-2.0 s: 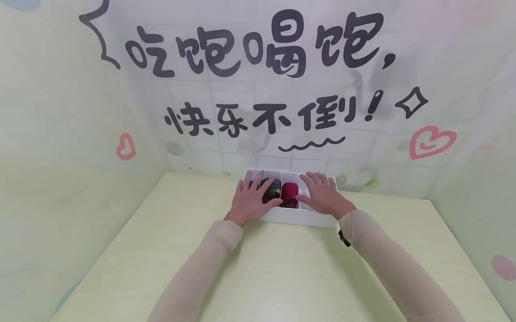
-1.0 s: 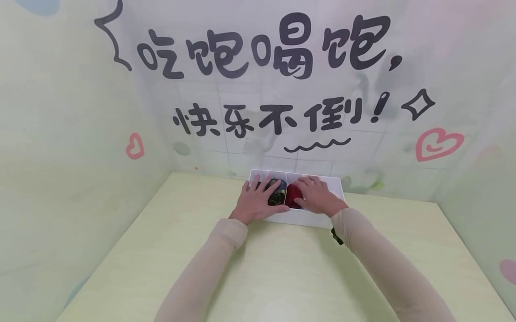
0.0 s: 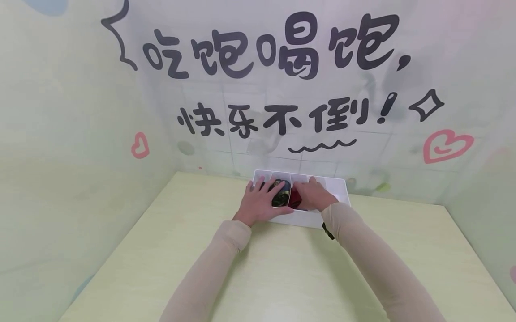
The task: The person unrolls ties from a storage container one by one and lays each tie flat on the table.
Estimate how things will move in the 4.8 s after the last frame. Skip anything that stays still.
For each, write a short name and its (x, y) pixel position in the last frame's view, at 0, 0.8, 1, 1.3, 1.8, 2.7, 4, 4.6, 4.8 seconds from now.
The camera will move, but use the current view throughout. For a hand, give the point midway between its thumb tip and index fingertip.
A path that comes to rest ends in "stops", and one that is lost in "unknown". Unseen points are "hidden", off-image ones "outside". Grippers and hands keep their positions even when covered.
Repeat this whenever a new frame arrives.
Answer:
right hand: (288, 201) (290, 198) (291, 196) (291, 193) (291, 188) (299, 185) (292, 193) (298, 188) (298, 190)

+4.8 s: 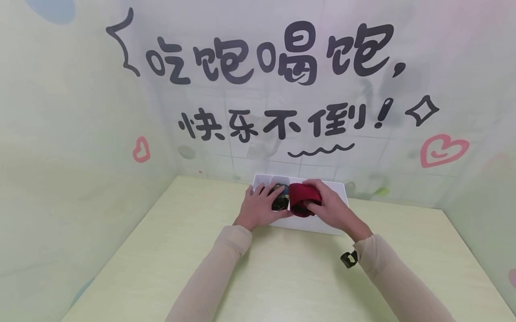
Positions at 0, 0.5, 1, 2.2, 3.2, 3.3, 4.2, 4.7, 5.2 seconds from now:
red necktie: (304, 199) (303, 214) (301, 233) (298, 244) (297, 245) (297, 245) (303, 249) (307, 247) (311, 247)
right hand: (297, 193) (299, 208) (297, 227) (292, 244) (286, 239) (284, 238) (289, 239) (297, 236) (304, 239)

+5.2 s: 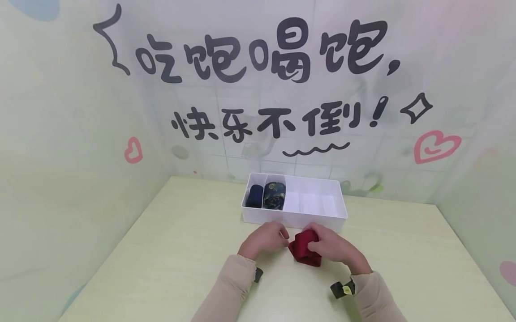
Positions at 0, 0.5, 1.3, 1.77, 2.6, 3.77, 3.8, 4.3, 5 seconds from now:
left hand: (281, 241) (286, 249) (283, 250) (279, 247) (267, 243) (260, 240) (260, 240) (253, 238) (247, 236)
right hand: (299, 240) (299, 239) (300, 241) (305, 239) (307, 239) (301, 247) (300, 247) (310, 244) (316, 243)

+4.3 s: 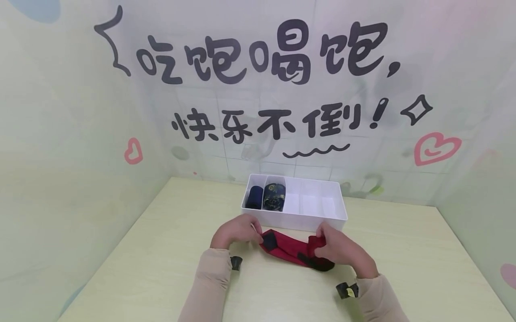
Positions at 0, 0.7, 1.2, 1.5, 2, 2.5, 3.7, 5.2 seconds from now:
red necktie: (296, 250) (297, 250) (299, 254) (299, 254) (299, 255) (300, 256) (307, 258) (306, 256)
left hand: (253, 239) (247, 237) (245, 237) (245, 238) (241, 239) (240, 238) (269, 275) (263, 251)
right hand: (310, 245) (316, 244) (318, 247) (316, 247) (327, 244) (326, 249) (333, 246) (341, 248)

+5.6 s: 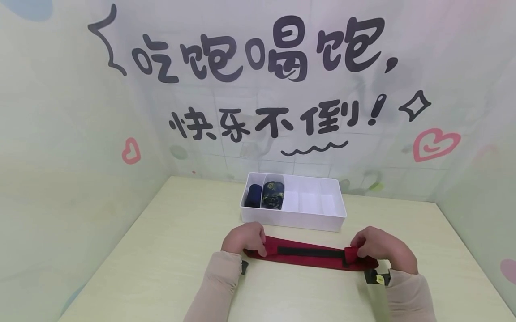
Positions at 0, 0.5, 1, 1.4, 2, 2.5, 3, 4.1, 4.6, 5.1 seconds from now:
red necktie: (308, 253) (308, 252) (306, 250) (303, 247) (301, 242) stops
left hand: (256, 248) (253, 243) (252, 240) (247, 235) (239, 230) (235, 227) (234, 227) (241, 200) (247, 197) (247, 197)
right hand: (348, 250) (348, 249) (343, 242) (350, 240) (362, 235) (367, 239) (366, 241) (359, 224) (335, 210) (307, 196)

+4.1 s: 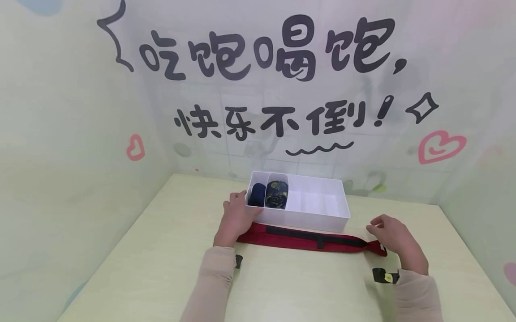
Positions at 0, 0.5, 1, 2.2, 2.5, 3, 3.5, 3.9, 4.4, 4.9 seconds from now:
dark floral necktie: (277, 194) (277, 194) (277, 194) (275, 194) (274, 195) (273, 196) (273, 196) (273, 195) (275, 184) (282, 184)
right hand: (363, 225) (339, 211) (312, 196) (272, 192) (267, 193) (266, 192) (266, 192) (265, 191) (268, 179) (278, 179)

